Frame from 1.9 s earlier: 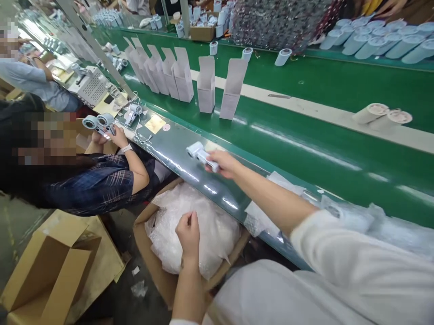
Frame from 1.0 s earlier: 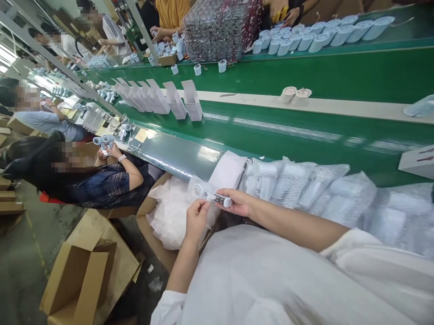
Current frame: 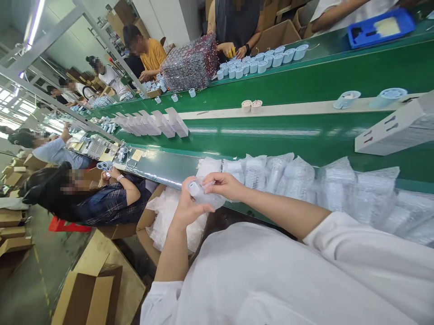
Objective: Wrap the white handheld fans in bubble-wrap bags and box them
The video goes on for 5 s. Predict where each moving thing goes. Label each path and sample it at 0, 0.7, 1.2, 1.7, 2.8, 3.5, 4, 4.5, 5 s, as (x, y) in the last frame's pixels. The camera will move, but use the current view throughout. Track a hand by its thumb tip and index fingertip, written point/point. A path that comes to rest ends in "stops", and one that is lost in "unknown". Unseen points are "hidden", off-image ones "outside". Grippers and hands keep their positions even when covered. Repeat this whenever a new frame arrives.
white handheld fan: (202, 192) (187, 185) (170, 166) (194, 115) (218, 118) hidden hidden hidden hidden
bubble-wrap bag: (206, 194) (195, 186) (175, 165) (196, 114) (219, 119) hidden hidden hidden hidden
open white carton: (178, 124) (178, 124) (187, 124) (211, 134) (219, 136) (222, 136) (224, 135) (232, 130) (281, 126)
open white carton: (165, 125) (165, 125) (165, 125) (165, 125) (165, 125) (165, 125) (165, 125) (165, 125) (186, 130)
left hand: (212, 198)/(194, 179) (185, 181)/(182, 180) (157, 167)/(159, 168) (180, 117)/(180, 121) (215, 111)/(212, 113) (221, 112)/(218, 114) (223, 131)/(225, 124) (207, 128)/(208, 125) (189, 125)/(183, 123)
right hand: (204, 191)/(204, 184) (187, 172)/(185, 175) (189, 128)/(181, 117) (213, 133)/(208, 119) (219, 129)/(222, 125) (222, 128)/(225, 129) (228, 137)/(226, 124) (239, 132)/(240, 115) (275, 126)/(286, 106)

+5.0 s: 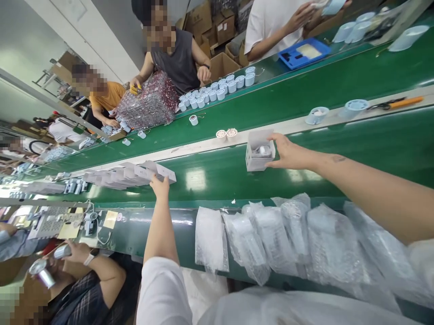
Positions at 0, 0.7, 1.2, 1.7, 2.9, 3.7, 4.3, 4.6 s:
open white carton: (260, 151) (273, 145) stops
open white carton: (163, 173) (217, 165) (213, 165) hidden (232, 165) (257, 162) stops
bubble-wrapped white fan: (244, 244) (244, 244) (242, 236) (214, 161) (234, 164) hidden hidden hidden
white handheld fan: hidden hidden (170, 224) (170, 224) (170, 224) (165, 221) (227, 258) (230, 295)
left hand: (165, 177)/(156, 176) (203, 199)/(201, 195) (253, 252)/(242, 243) (209, 184)/(208, 173) (233, 166)/(242, 159) (177, 221)/(178, 226) (201, 262)/(206, 259) (213, 266)/(217, 266)
right hand: (264, 163)/(266, 141) (217, 165)/(219, 156) (216, 167)/(219, 153) unknown

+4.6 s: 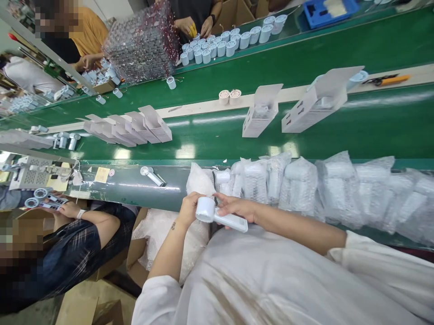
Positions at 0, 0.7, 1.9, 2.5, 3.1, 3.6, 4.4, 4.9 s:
white handheld fan: (219, 215) (256, 209) (245, 202) (242, 205) (210, 189) (166, 110) (200, 105) hidden
bubble-wrap bag: (200, 182) (206, 192) (214, 179) (233, 201) (209, 189) (167, 115) (194, 113) hidden
open white carton: (157, 125) (157, 125) (157, 125) (157, 125) (157, 125) (174, 121) (193, 118) (254, 115)
left hand: (204, 203)/(207, 203) (202, 200)/(200, 193) (211, 199)/(213, 194) (223, 207)/(222, 201) (197, 187)/(192, 187) (155, 119)/(149, 121) (198, 118)/(193, 109) (192, 175)/(189, 174)
right hand: (219, 215)/(208, 199) (258, 207)/(239, 204) (234, 195)/(232, 187) (248, 203)/(253, 202) (208, 157)/(201, 157) unknown

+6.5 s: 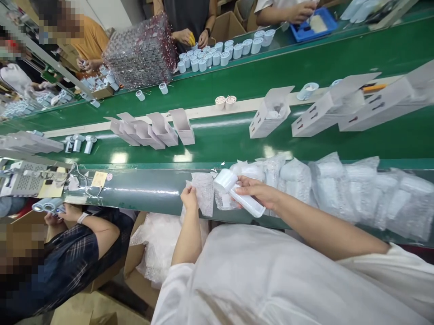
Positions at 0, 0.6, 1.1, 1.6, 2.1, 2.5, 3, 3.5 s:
white handheld fan: (239, 192) (247, 197) (233, 206) (237, 228) (245, 232) (244, 233) (245, 229) (250, 217)
bubble-wrap bag: (198, 194) (187, 185) (193, 185) (219, 189) (210, 202) (214, 196) (219, 207) (213, 194)
left hand: (195, 186)/(195, 186) (169, 175)/(167, 175) (200, 193)/(200, 193) (211, 200)/(206, 201) (216, 210)/(213, 207) (211, 204)/(204, 197) (218, 206)/(216, 206) (220, 214)/(213, 200)
right hand: (234, 191)/(231, 182) (244, 189)/(240, 189) (232, 216)/(231, 196) (233, 234)/(221, 201) (240, 229)/(218, 210) (245, 237)/(225, 205) (244, 233)/(222, 213) (241, 214)/(235, 206)

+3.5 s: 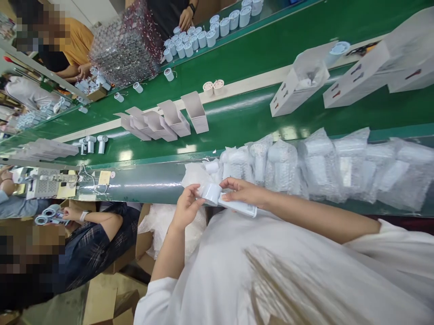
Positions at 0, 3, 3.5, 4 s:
white handheld fan: (227, 200) (223, 88) hidden hidden
bubble-wrap bag: (198, 181) (223, 86) hidden hidden
open white carton: (195, 113) (226, 98) (232, 100) (243, 90)
left hand: (204, 199)/(199, 187) (213, 94)/(213, 89) (230, 90)/(224, 86) (246, 105)/(242, 105)
right hand: (220, 197)/(220, 191) (228, 110)/(225, 96) unknown

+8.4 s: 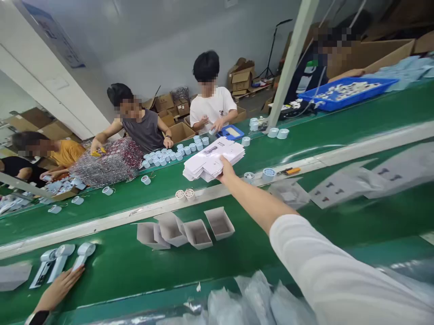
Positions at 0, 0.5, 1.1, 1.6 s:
stack of flat white cartons: (214, 159) (207, 164) (199, 171) (199, 171)

